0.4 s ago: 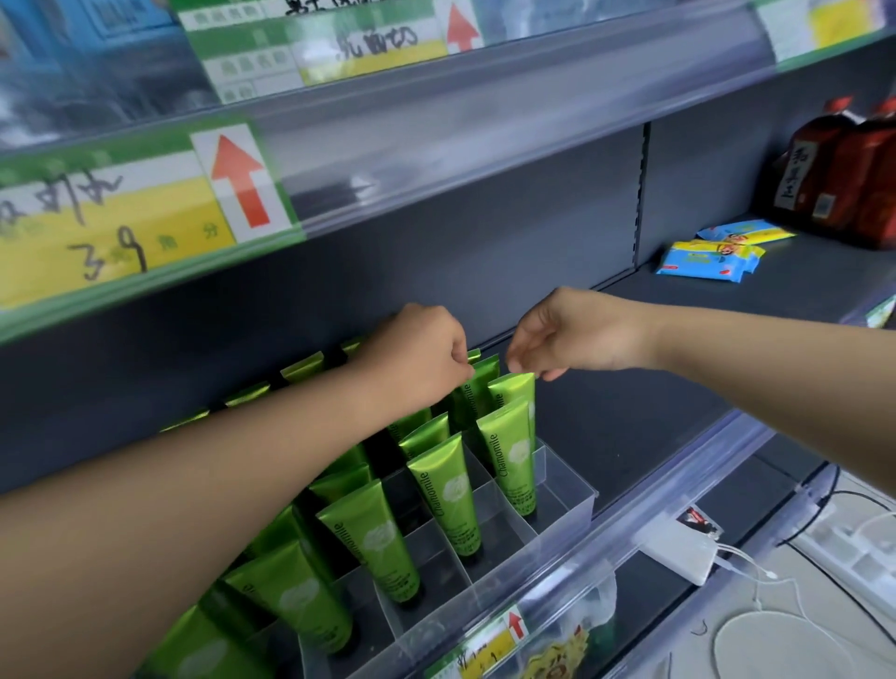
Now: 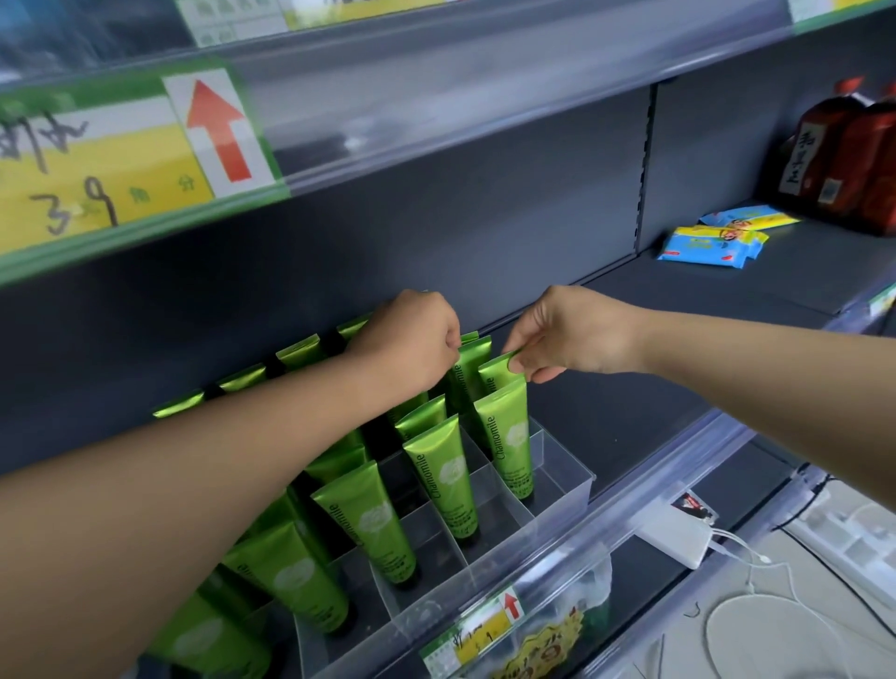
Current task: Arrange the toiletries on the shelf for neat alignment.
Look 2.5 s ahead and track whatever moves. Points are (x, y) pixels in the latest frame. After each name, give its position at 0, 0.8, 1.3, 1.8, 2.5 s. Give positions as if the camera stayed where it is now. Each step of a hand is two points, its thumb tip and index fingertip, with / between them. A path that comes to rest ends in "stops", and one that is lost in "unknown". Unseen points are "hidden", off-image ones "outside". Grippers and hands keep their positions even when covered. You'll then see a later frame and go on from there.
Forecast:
green cream tube: (498, 374) (478, 389) stops
left hand: (451, 345)/(458, 348) (443, 350)/(451, 350) (416, 343)/(432, 344) (441, 340)/(441, 339) (432, 332)/(434, 340)
right hand: (507, 369)/(499, 361) (486, 380)/(473, 372) (506, 359)/(493, 353) (503, 385)/(504, 383) (500, 391)/(496, 390)

